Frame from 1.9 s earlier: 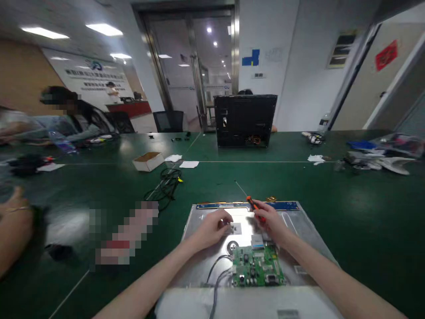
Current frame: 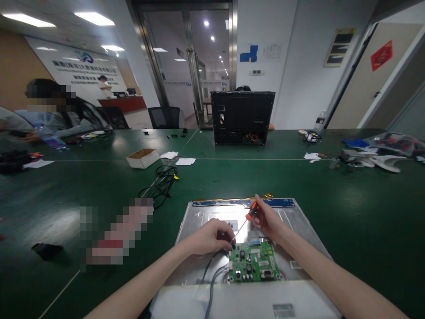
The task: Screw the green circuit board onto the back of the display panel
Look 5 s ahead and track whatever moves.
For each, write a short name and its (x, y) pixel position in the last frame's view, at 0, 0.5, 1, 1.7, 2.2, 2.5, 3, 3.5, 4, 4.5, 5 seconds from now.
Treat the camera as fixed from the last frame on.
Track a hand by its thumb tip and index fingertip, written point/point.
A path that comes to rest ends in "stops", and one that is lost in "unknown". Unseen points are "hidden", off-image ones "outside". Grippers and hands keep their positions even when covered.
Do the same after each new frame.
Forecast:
orange-handled screwdriver: (248, 217) (248, 217) (244, 209) (243, 208) (243, 215) (240, 220) (240, 222) stops
right hand: (252, 195)/(252, 207) (252, 194)/(251, 207) (252, 201)/(252, 203) (240, 203)/(244, 187) (244, 213)/(245, 191) (240, 222)/(241, 198) (238, 226)/(241, 205) (240, 228)/(239, 207) (240, 228)/(240, 205) (238, 225)/(240, 204) (239, 229)/(237, 205)

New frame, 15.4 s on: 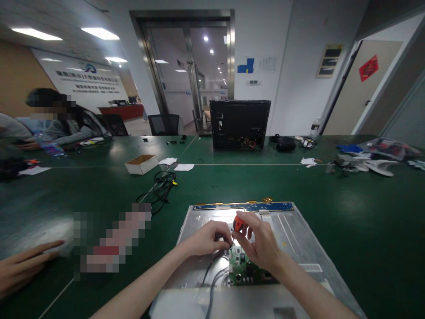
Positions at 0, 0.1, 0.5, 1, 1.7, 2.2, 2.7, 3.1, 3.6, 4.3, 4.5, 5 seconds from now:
right hand: (237, 233)/(236, 215) (239, 232)/(236, 214) (239, 232)/(238, 213) (240, 232)/(239, 205) (239, 232)/(236, 210) (236, 230)/(235, 214) (239, 230)/(237, 211) (236, 233)/(235, 214) (239, 232)/(237, 213) (238, 231)/(236, 210) (236, 231)/(236, 214) (240, 232)/(237, 209)

